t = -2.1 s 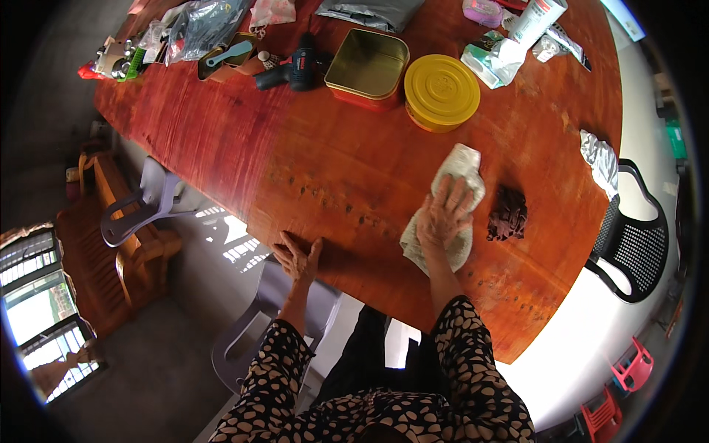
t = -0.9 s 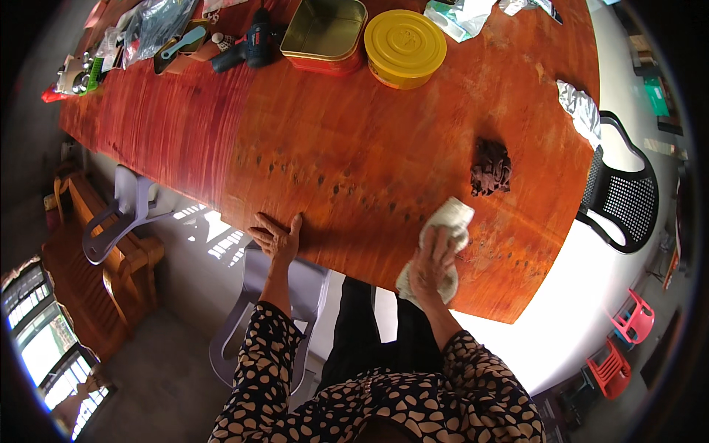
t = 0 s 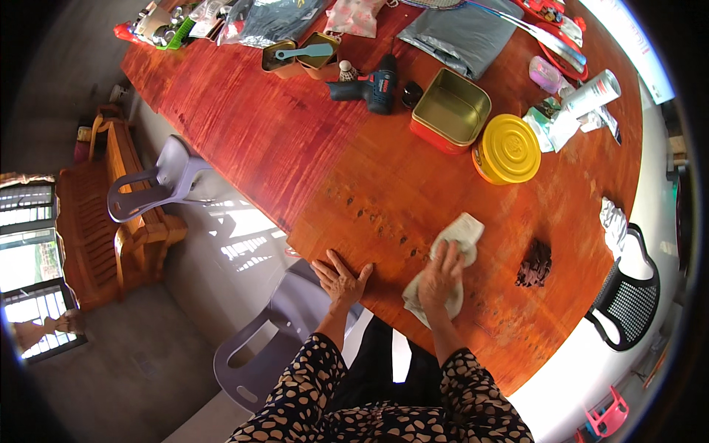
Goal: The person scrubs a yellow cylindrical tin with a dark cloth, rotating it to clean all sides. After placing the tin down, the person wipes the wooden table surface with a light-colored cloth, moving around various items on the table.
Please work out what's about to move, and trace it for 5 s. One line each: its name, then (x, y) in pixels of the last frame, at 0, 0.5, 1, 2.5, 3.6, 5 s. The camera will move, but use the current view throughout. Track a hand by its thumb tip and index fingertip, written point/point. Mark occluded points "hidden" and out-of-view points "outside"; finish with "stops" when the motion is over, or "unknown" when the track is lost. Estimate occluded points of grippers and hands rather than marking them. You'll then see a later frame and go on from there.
cream-colored cloth: (443, 270) (359, 171) (396, 250) (392, 278) (380, 192) (324, 179)
left hand: (371, 267)/(326, 252) (378, 274)/(333, 259) (367, 271)/(328, 257) (308, 249)/(312, 252) (337, 229)/(280, 235) (268, 171)/(243, 187)
right hand: (434, 264)/(442, 243) (341, 172)/(338, 150) (379, 260)/(378, 236) (380, 286)/(367, 269) (370, 193)/(371, 167) (316, 188)/(307, 168)

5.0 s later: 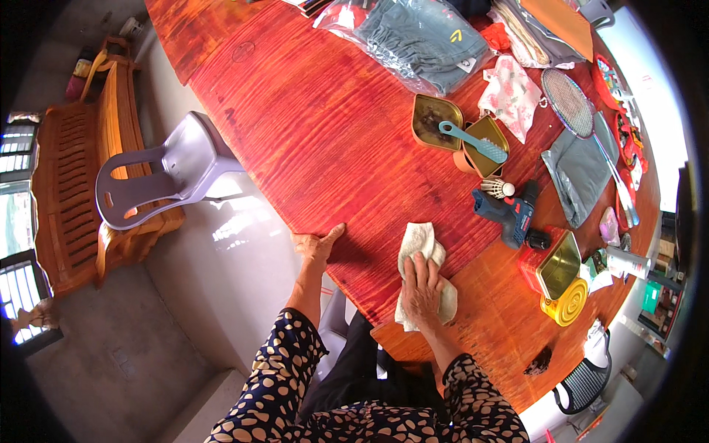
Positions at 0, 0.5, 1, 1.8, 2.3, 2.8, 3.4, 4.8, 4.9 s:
cream-colored cloth: (423, 277) (381, 170) (359, 124) (347, 211) (290, 142) (362, 282) (323, 161) (304, 71) (305, 73)
left hand: (342, 229)/(297, 230) (350, 235)/(296, 240) (356, 239)/(301, 243) (306, 228)/(314, 234) (335, 229)/(316, 244) (269, 240)/(289, 238) (259, 168)/(249, 179) (287, 165)/(247, 175) (287, 165)/(247, 175)
right hand: (408, 279)/(409, 260) (365, 167)/(370, 142) (339, 128)/(334, 107) (329, 221)/(313, 210) (274, 149)/(263, 134) (347, 287)/(327, 277) (309, 163)/(299, 146) (290, 71)/(289, 52) (293, 73)/(292, 54)

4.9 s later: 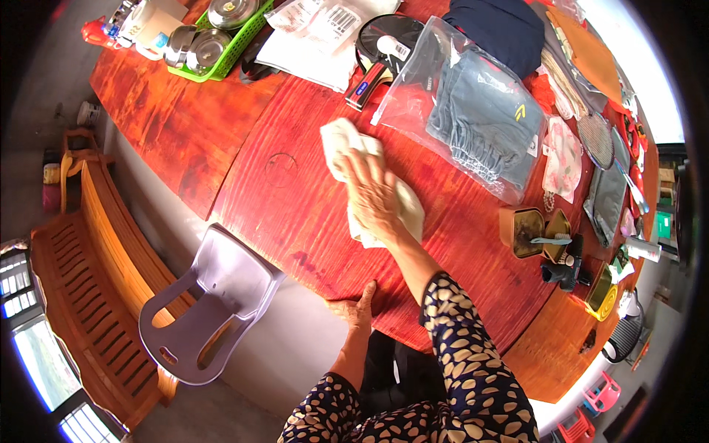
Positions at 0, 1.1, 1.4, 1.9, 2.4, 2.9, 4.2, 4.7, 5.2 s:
cream-colored cloth: (371, 184) (311, 128) (288, 172) (345, 190) (304, 228) (391, 296) (378, 281) (360, 220) (286, 159)
left hand: (374, 282)/(324, 293) (299, 230)/(267, 246) (296, 232)/(267, 246) (294, 231)/(268, 244) (246, 239)/(266, 226) (296, 247)/(288, 252) (308, 283)/(318, 287) (257, 263)/(243, 265) (245, 207)/(208, 191)
right hand: (354, 185)/(345, 158) (294, 125)/(290, 102) (275, 183)/(259, 165) (336, 199)/(318, 177) (289, 242)/(270, 233) (378, 307)/(362, 294) (367, 276)/(377, 257) (352, 214)/(357, 191) (277, 162)/(266, 139)

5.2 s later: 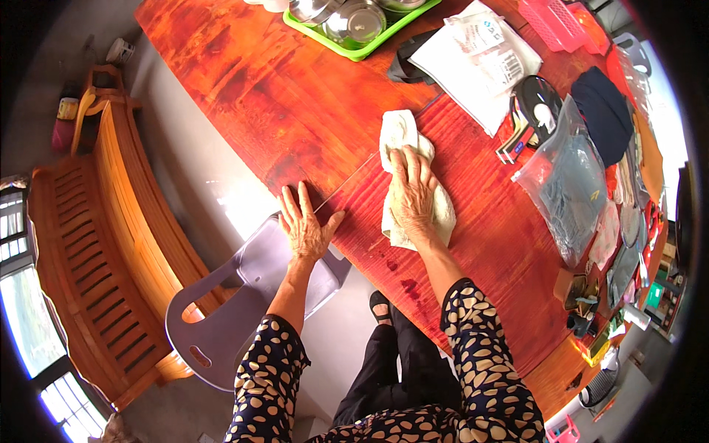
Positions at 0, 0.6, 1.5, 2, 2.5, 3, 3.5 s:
cream-colored cloth: (413, 181) (336, 165) (353, 75) (357, 185) (297, 125) (358, 127) (416, 150)
left hand: (344, 215)/(297, 185) (358, 220)/(309, 187) unknown
right hand: (399, 178)/(397, 152) (314, 177)/(298, 155) (330, 66)/(322, 49) (348, 196)/(327, 180) (276, 126)/(261, 114) (342, 125)/(329, 103) (398, 137)/(402, 114)

